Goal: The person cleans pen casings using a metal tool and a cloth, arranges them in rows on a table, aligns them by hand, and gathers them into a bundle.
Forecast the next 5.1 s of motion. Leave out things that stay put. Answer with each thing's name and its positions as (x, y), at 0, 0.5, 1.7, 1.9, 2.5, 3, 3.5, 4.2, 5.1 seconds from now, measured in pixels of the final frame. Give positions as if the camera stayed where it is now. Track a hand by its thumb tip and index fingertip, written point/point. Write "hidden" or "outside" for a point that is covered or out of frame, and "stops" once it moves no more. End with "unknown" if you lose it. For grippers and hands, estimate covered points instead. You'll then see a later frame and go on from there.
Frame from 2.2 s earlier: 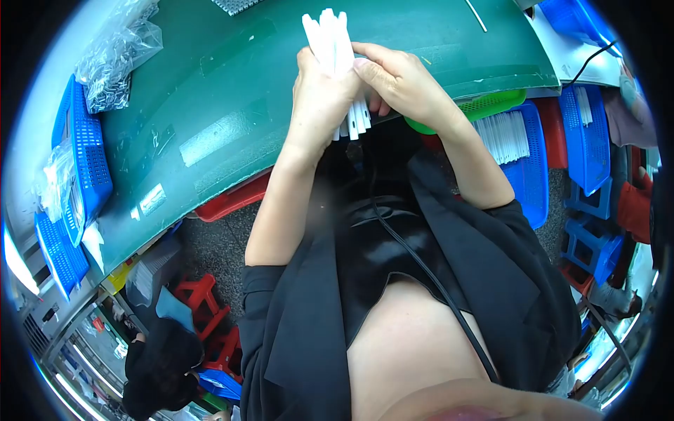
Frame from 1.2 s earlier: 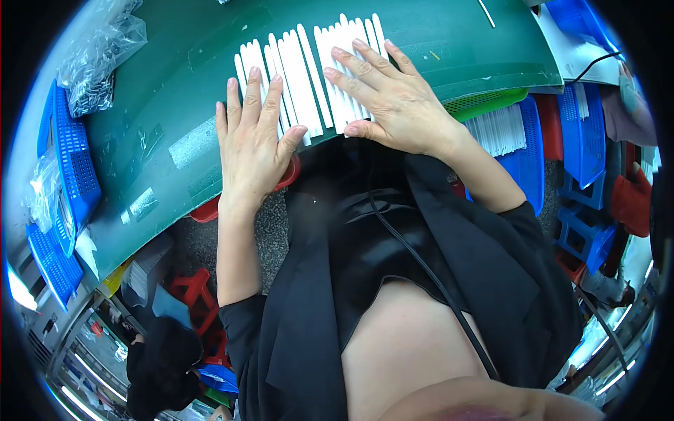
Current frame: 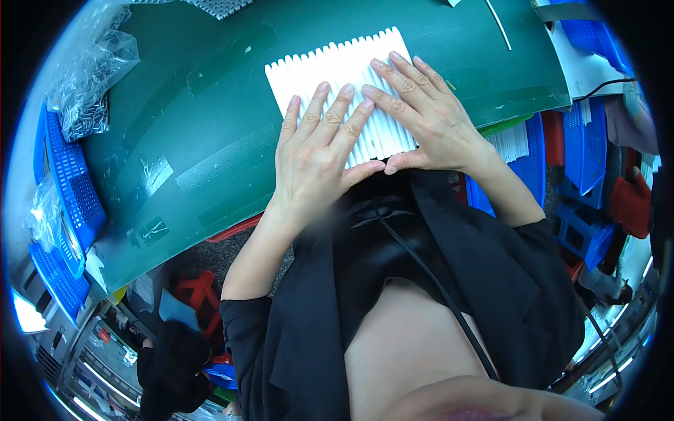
bunch of white pen casings: (342, 100) (346, 99) (387, 85) (381, 87) (364, 90) (367, 87) (342, 94) (320, 100) (329, 106)
left hand: (377, 167)/(371, 104) (367, 193)/(368, 130) (432, 176)/(444, 117) (421, 177)/(433, 119) (386, 182)/(397, 126) (408, 180)/(419, 118) (367, 188)/(368, 130) unknown
right hand: (384, 170)/(367, 86) (374, 176)/(347, 109) (441, 156)/(423, 91) (432, 158)/(414, 93) (398, 169)/(376, 100) (417, 165)/(408, 86) (384, 183)/(363, 106) (352, 194)/(325, 123) (391, 167)/(385, 107)

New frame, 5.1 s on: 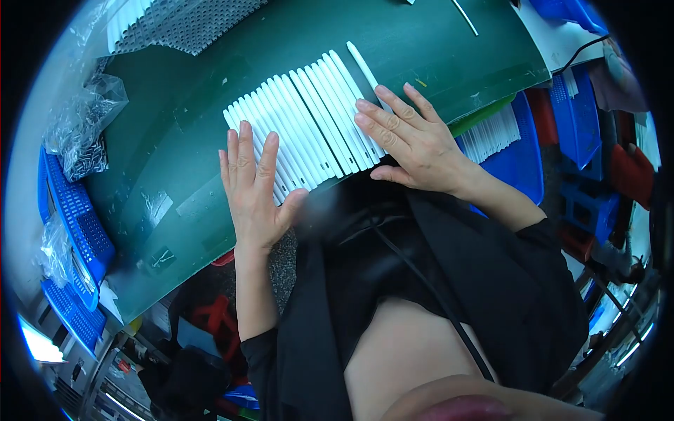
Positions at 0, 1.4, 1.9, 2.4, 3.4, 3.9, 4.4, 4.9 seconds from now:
bunch of white pen casings: (303, 124) (300, 139) (294, 136) (301, 133) (309, 130) (311, 122) (307, 119) (305, 122)
white pen casing: (372, 82) (373, 108) (371, 108) (371, 108) (377, 105) hidden hidden hidden
left hand: (309, 187)/(273, 132) (279, 237)/(285, 227) (275, 179)/(261, 165) (290, 180)/(271, 156) (326, 186)/(294, 145) (341, 182)/(318, 127) (356, 178)/(345, 124) (350, 178)/(340, 127)
right hand: (373, 173)/(356, 116) (391, 151)/(385, 107) (327, 200)/(303, 172) (340, 205)/(338, 191) (380, 156)/(378, 109) (368, 175)/(356, 105) (363, 174)/(346, 110) (359, 176)/(341, 115)

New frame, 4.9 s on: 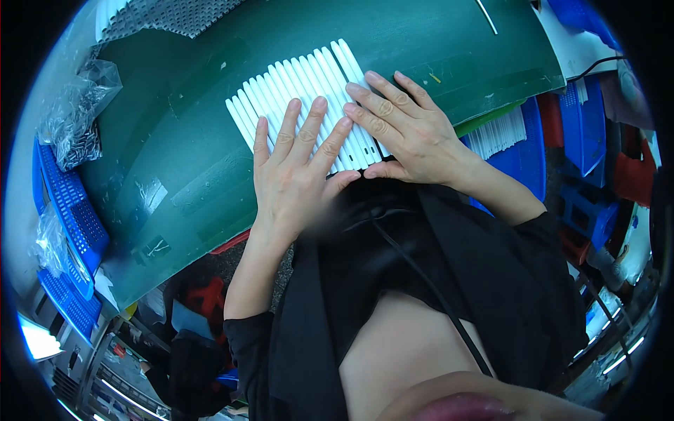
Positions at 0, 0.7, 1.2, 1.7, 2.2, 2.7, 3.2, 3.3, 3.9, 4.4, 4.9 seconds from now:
bunch of white pen casings: (309, 113) (302, 119) (316, 116) (316, 117) (313, 113) (294, 119) (273, 129) (270, 130) (259, 135) (264, 136) (284, 126)
white pen casing: hidden (352, 106) (462, 133) hidden hidden hidden hidden hidden hidden hidden hidden
left hand: (353, 173)/(347, 120) (347, 174)/(327, 123) (351, 174)/(331, 119) (351, 173)/(332, 118) (353, 178)/(338, 114) (334, 184)/(309, 122) (304, 199)/(275, 141) (300, 204)/(270, 144) (273, 218)/(244, 161) unknown
right hand: (364, 172)/(348, 108) (363, 176)/(353, 134) (510, 110)/(495, 109) (409, 155)/(428, 99) (369, 178)/(353, 97) (337, 186)/(313, 108) (309, 199)/(275, 130) (306, 201)/(272, 132) (285, 213)/(247, 151) (300, 207)/(260, 141) (332, 191)/(299, 118)

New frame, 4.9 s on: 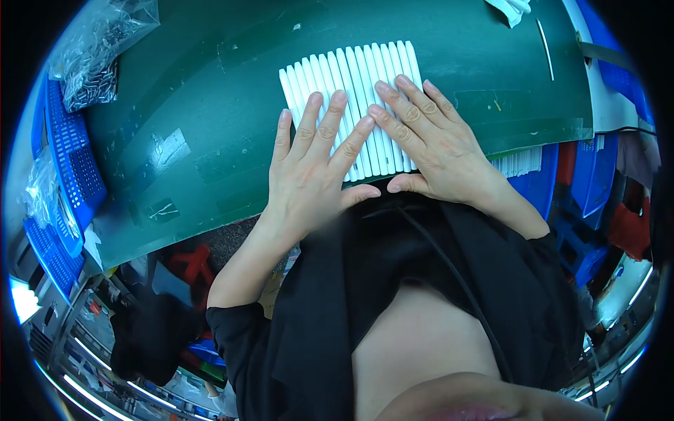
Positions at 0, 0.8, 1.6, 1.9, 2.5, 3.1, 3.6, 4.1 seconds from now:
bunch of white pen casings: (353, 109) (390, 103) (407, 103) (431, 100) (454, 99) (454, 98) (397, 112) (395, 130)
right hand: (386, 188)/(373, 107) (435, 169)/(436, 98) (414, 200)/(413, 135) (445, 187)/(456, 129) (474, 177)/(491, 125) unknown

